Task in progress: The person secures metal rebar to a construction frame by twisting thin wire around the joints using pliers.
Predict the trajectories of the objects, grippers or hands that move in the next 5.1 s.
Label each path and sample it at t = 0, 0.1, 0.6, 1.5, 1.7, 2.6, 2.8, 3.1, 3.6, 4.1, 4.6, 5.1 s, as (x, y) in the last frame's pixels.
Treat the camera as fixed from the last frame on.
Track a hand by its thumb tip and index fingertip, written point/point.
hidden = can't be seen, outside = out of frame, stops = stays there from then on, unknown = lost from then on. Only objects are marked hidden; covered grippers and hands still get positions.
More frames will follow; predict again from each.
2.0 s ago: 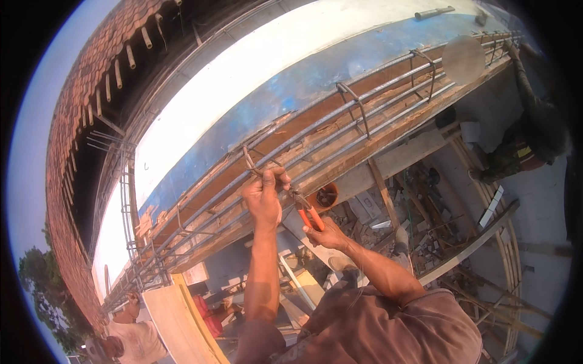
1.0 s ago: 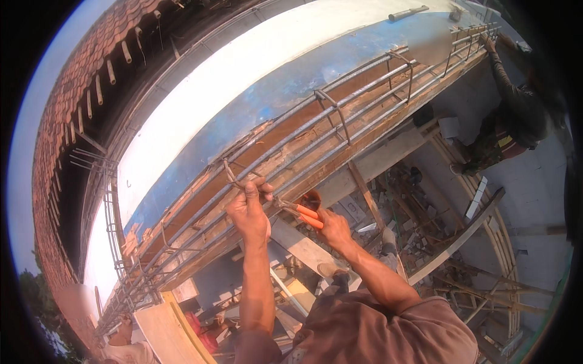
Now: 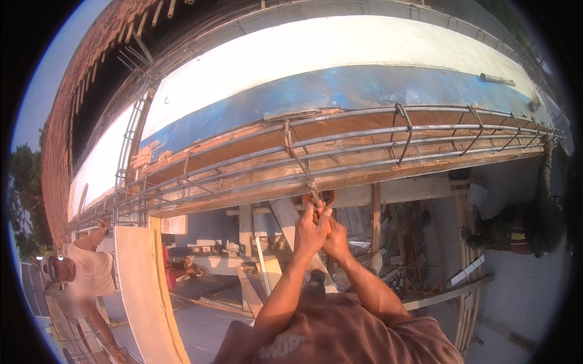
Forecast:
orange-handled pliers: (318, 204) (318, 203) (339, 227) (243, 89) (243, 94) (257, 94) (249, 100) (266, 88) (271, 101) (278, 118) (295, 104) (289, 109)
short piece of thin tie wire: (311, 185) (313, 185) (316, 226) (175, 308) (135, 327) hidden hidden hidden hidden hidden hidden hidden
left hand: (327, 210)/(323, 209) (327, 211)/(321, 212) (317, 237)/(316, 240) (183, 310)/(187, 307) (141, 328)/(145, 326) (118, 315)/(127, 318) (118, 315)/(126, 319) (115, 308)/(121, 315) (113, 313)/(122, 322) (115, 316)/(121, 322) (114, 311)/(118, 317) (114, 312)/(119, 317)
right hand: (314, 227)/(319, 220) (314, 229)/(321, 224) (338, 247)/(339, 245) (247, 96)/(264, 85) (253, 105)/(264, 91) (257, 100)/(260, 85) (246, 103)/(252, 89) (271, 95)/(285, 85) (236, 101)/(264, 87) (220, 110)/(256, 97) (252, 98)/(280, 89) (239, 100)/(271, 93)

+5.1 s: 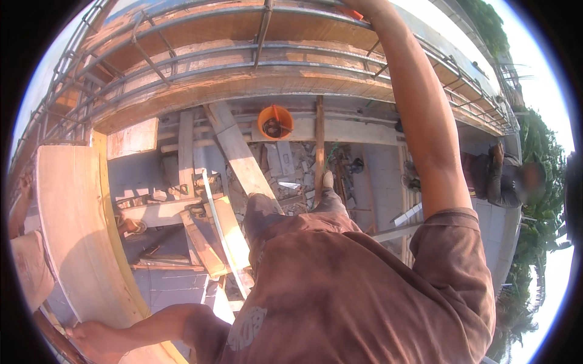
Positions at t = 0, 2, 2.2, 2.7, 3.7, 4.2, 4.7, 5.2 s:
orange-handled pliers: (355, 13) outside outside outside outside outside stops
short piece of thin tie wire: hidden hidden hidden hidden hidden (157, 239) (284, 165) (303, 143)
left hand: (67, 328)/(74, 331) (71, 336)/(82, 335) (70, 332)/(81, 332) (72, 332)/(84, 335) (68, 324)/(76, 321) (156, 266)/(189, 260) (277, 182)/(286, 181) (277, 171)/(271, 173)
right hand: outside outside outside outside outside (335, 37)/(316, 36) (298, 123)/(279, 120) (331, 103)/(307, 102)

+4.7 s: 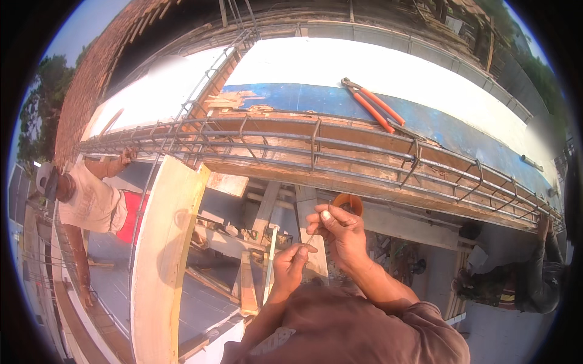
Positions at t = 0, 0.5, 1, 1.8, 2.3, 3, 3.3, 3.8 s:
short piece of thin tie wire: (312, 238) (322, 227) (352, 195) (426, 147) (405, 173) (380, 201) (381, 203) (341, 209)
left hand: (305, 247)/(314, 249) (312, 241)/(308, 242) (322, 248)/(327, 255) (310, 259)/(301, 255) (344, 344)/(359, 321) (328, 361)/(336, 351) (353, 350)/(355, 341) (331, 242)/(325, 237)
right hand: (324, 214)/(315, 209) (342, 206)/(331, 203) (368, 188)/(357, 181) (406, 162)/(409, 154) (390, 189)/(385, 191) (376, 213)/(369, 209) (376, 211)/(370, 208) (341, 218)/(335, 214)

